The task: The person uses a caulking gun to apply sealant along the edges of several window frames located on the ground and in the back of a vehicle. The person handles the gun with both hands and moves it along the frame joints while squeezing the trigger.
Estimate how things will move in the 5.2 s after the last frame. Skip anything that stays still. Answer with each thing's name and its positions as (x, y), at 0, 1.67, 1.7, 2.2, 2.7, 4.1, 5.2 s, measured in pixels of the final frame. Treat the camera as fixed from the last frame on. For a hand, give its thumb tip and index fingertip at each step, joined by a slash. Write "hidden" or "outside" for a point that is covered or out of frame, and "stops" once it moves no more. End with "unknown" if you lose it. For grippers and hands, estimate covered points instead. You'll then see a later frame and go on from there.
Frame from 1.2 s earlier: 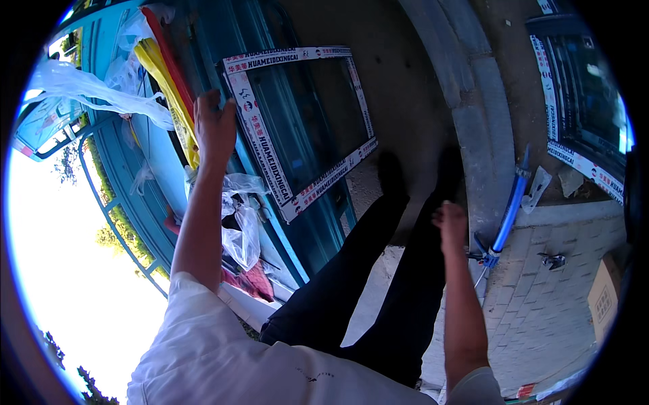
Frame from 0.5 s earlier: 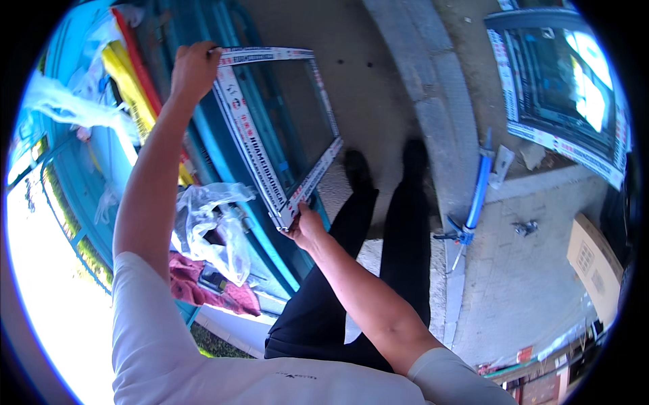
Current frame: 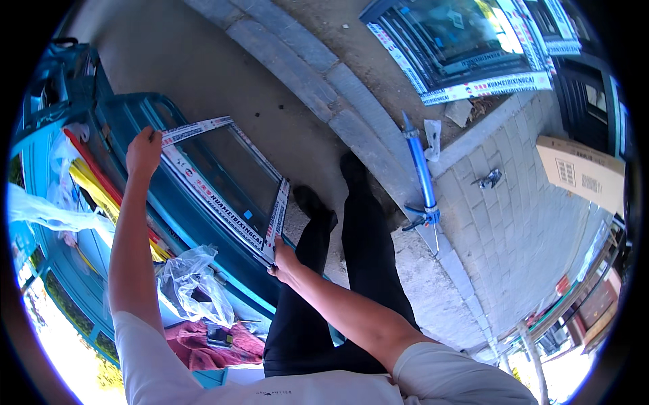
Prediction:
glazed window frame with white printed tape: (227, 182) (422, 46) (421, 45) (436, 39) (436, 31) (431, 27) (431, 27)
blue caulking gun: (423, 177) (423, 177) (423, 177) (423, 177) (423, 177) (405, 177) (416, 123)
left hand: (153, 134)/(148, 140) outside outside outside outside (403, 152)/(387, 141) (439, 98)/(424, 103)
right hand: (274, 237)/(263, 248) (479, 129)/(474, 137) (479, 128)/(475, 137) (499, 111)/(497, 120) (508, 93)/(506, 97) (410, 191)/(415, 181) (397, 266)/(380, 260)

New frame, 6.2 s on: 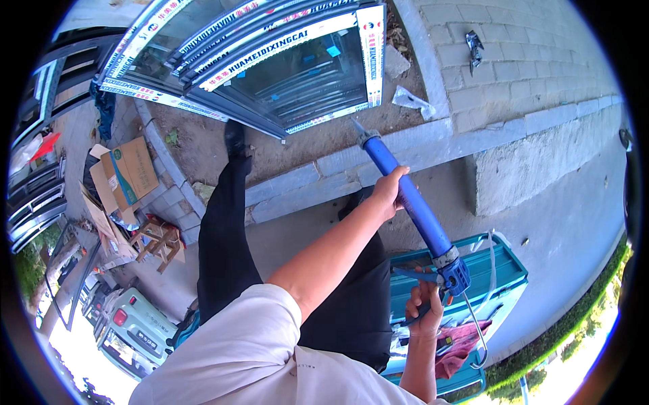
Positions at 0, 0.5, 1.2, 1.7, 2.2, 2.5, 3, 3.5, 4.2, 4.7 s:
blue caulking gun: (414, 202) (385, 195) (383, 181) (383, 179) (384, 175) (385, 174) (385, 170) (384, 172) (373, 176) (362, 179)
left hand: (407, 169)/(408, 178) (386, 156)/(388, 171) (386, 145)/(387, 159) (387, 143)/(387, 156) (386, 139)/(387, 153) (384, 137)/(388, 152) (386, 136)/(389, 149) (384, 137)/(388, 150) (373, 140)/(376, 154) (362, 144)/(365, 157)
right hand: (439, 286)/(428, 269) (370, 278)/(372, 260) (360, 249)/(365, 237) (361, 244)/(366, 232) (362, 238)/(368, 227) (362, 239)/(374, 229) (364, 239)/(366, 226) (364, 240)/(362, 229) (356, 245)/(357, 236) (347, 249)/(346, 241)

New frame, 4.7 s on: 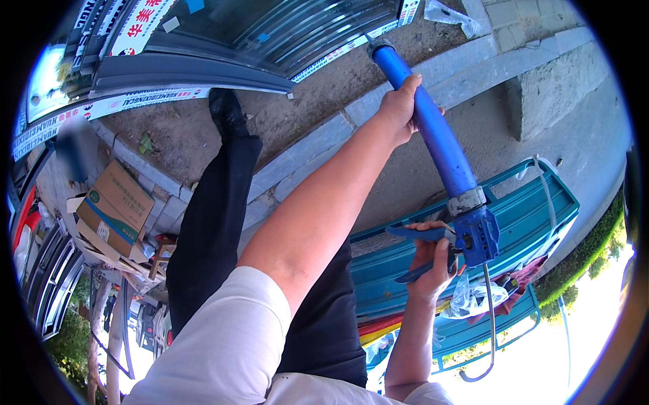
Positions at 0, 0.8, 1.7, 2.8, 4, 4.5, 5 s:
blue caulking gun: (432, 127) (404, 146) (374, 158) (378, 151) (395, 133) stops
left hand: (417, 75)/(418, 92) (386, 90)/(391, 106) (356, 105)/(361, 119) (355, 111)/(359, 122) (368, 103)/(367, 109) (367, 99)/(363, 105) (366, 96)/(361, 107)
right hand: (442, 239)/(435, 226) (418, 253)/(410, 239) (395, 264)/(388, 250) (431, 242)/(413, 227) (469, 197)/(453, 197) (479, 202)/(463, 203) (492, 223)/(475, 227)

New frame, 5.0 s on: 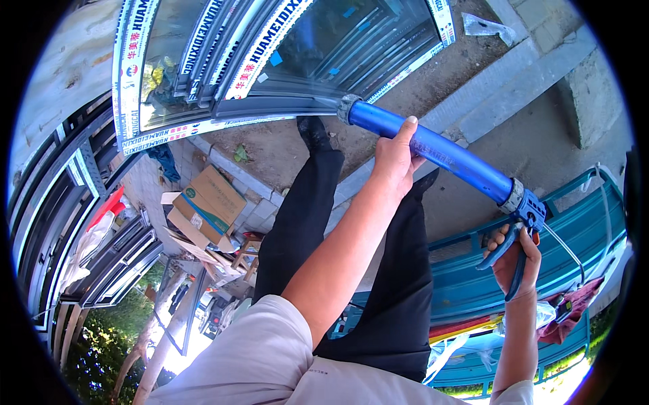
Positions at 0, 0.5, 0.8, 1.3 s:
blue caulking gun: (438, 150) (431, 160) (422, 161) (415, 164)
left hand: (411, 118)/(412, 127) (398, 120)/(395, 127) (388, 121)/(387, 126) (383, 124)/(375, 125)
right hand: (524, 226)/(506, 228) (528, 250)/(507, 253) (530, 261)/(508, 267) (526, 266)/(501, 263)

